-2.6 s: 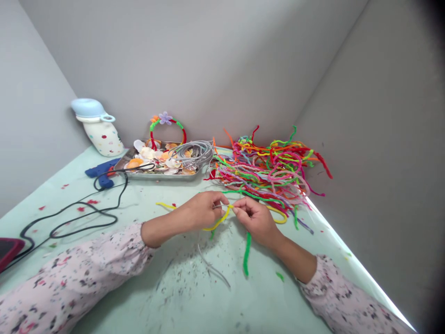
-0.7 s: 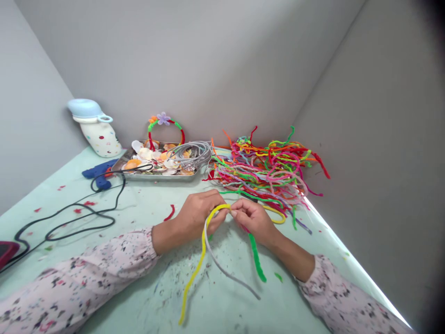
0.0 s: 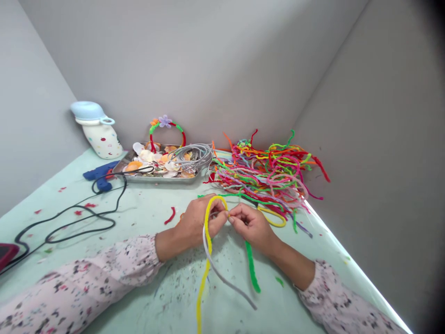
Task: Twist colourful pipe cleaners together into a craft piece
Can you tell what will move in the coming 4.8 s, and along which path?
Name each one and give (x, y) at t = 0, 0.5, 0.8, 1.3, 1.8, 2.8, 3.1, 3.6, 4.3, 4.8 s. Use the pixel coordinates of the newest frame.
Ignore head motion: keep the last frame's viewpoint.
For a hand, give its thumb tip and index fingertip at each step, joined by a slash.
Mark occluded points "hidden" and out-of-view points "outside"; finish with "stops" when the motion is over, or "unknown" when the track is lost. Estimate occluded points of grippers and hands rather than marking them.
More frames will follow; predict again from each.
grey wire wrapped with yellow, pink and green pipe cleaners: (227, 213) (228, 212) (226, 213) (227, 212) (229, 214) (231, 209) (231, 209) (230, 213) (236, 202) (246, 213)
left hand: (222, 213)/(222, 217) (224, 212)/(223, 214) (223, 213)/(220, 217) (224, 212)/(221, 214) (220, 216)/(228, 215) (222, 213)/(229, 206) (221, 200)/(223, 186) (205, 176)/(214, 182) (227, 193)/(232, 204) (230, 208)/(241, 212)
right hand: (229, 219)/(229, 220) (230, 217)/(229, 219) (228, 220)/(228, 221) (229, 218)/(229, 220) (230, 216)/(230, 219) (234, 212)/(234, 214) (233, 212)/(234, 214) (234, 214)/(233, 216) (242, 206)/(241, 202) (245, 214)/(241, 203)

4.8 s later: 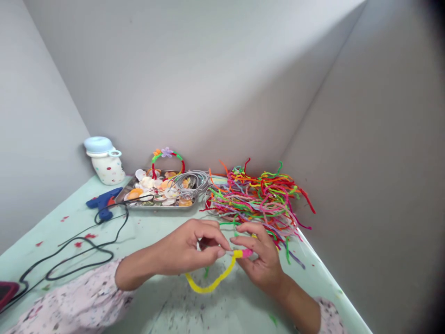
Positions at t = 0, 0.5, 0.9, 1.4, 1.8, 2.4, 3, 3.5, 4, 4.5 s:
grey wire wrapped with yellow, pink and green pipe cleaners: (237, 253) (237, 239) (238, 233) (224, 244) (223, 243) (221, 245) (219, 244) (223, 239) stops
left hand: (223, 250)/(232, 254) (216, 228)/(220, 229) (229, 253)/(228, 251) (224, 243)/(218, 252) (224, 240)/(216, 252) (222, 242)/(213, 251) (218, 243)/(212, 249) (224, 243)/(219, 248) (218, 241)/(222, 231) (220, 240)/(220, 244)
right hand: (237, 251)/(232, 242) (239, 244)/(234, 241) (240, 237)/(236, 235) (227, 248)/(223, 247) (227, 246)/(222, 247) (226, 247)/(220, 244) (225, 248)/(219, 242) (227, 244)/(222, 240) stops

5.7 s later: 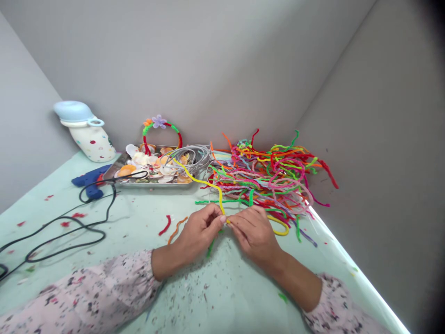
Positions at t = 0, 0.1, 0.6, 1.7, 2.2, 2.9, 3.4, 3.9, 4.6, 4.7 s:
left hand: (226, 217)/(222, 226) (226, 217)/(221, 226) (224, 220)/(220, 228) (225, 220)/(230, 217) (224, 219)/(230, 218) (225, 219)/(229, 221) (225, 219)/(228, 219) (224, 220)/(227, 225) stops

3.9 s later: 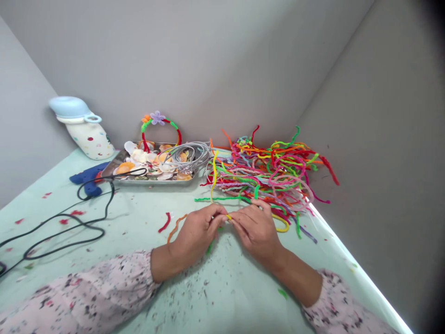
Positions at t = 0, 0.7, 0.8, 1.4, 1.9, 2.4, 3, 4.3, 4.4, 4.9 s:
grey wire wrapped with yellow, pink and green pipe cleaners: (229, 217) (228, 217) (228, 216) (230, 214) (230, 213) (230, 215) (229, 216) (243, 208) (241, 210) (242, 212)
left hand: (224, 217)/(227, 221) (224, 217)/(225, 222) (224, 217)/(226, 219) (223, 215)/(221, 206) (227, 215)/(229, 213) (230, 214)/(227, 218) (226, 210)/(225, 220) (218, 203)/(214, 189) (218, 203)/(219, 200) (230, 221)/(226, 201)
right hand: (234, 219)/(228, 220) (234, 218)/(228, 219) (234, 218)/(228, 219) (236, 215)/(231, 216) (235, 217)/(230, 217) (234, 218)/(231, 219) (234, 220)/(229, 221) (247, 212)/(243, 212) (246, 213)/(242, 213) (246, 216)/(241, 216)

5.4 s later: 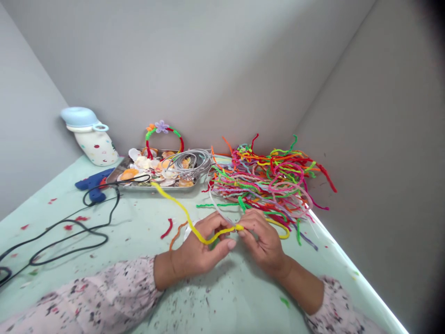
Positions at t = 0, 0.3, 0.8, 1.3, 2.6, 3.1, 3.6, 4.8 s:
left hand: (234, 241)/(232, 237) (230, 232)/(231, 236) (230, 229)/(224, 241) (227, 229)/(221, 241) (228, 224)/(231, 213) (228, 225)/(229, 225) (229, 227)/(226, 230) (227, 225)/(221, 231)

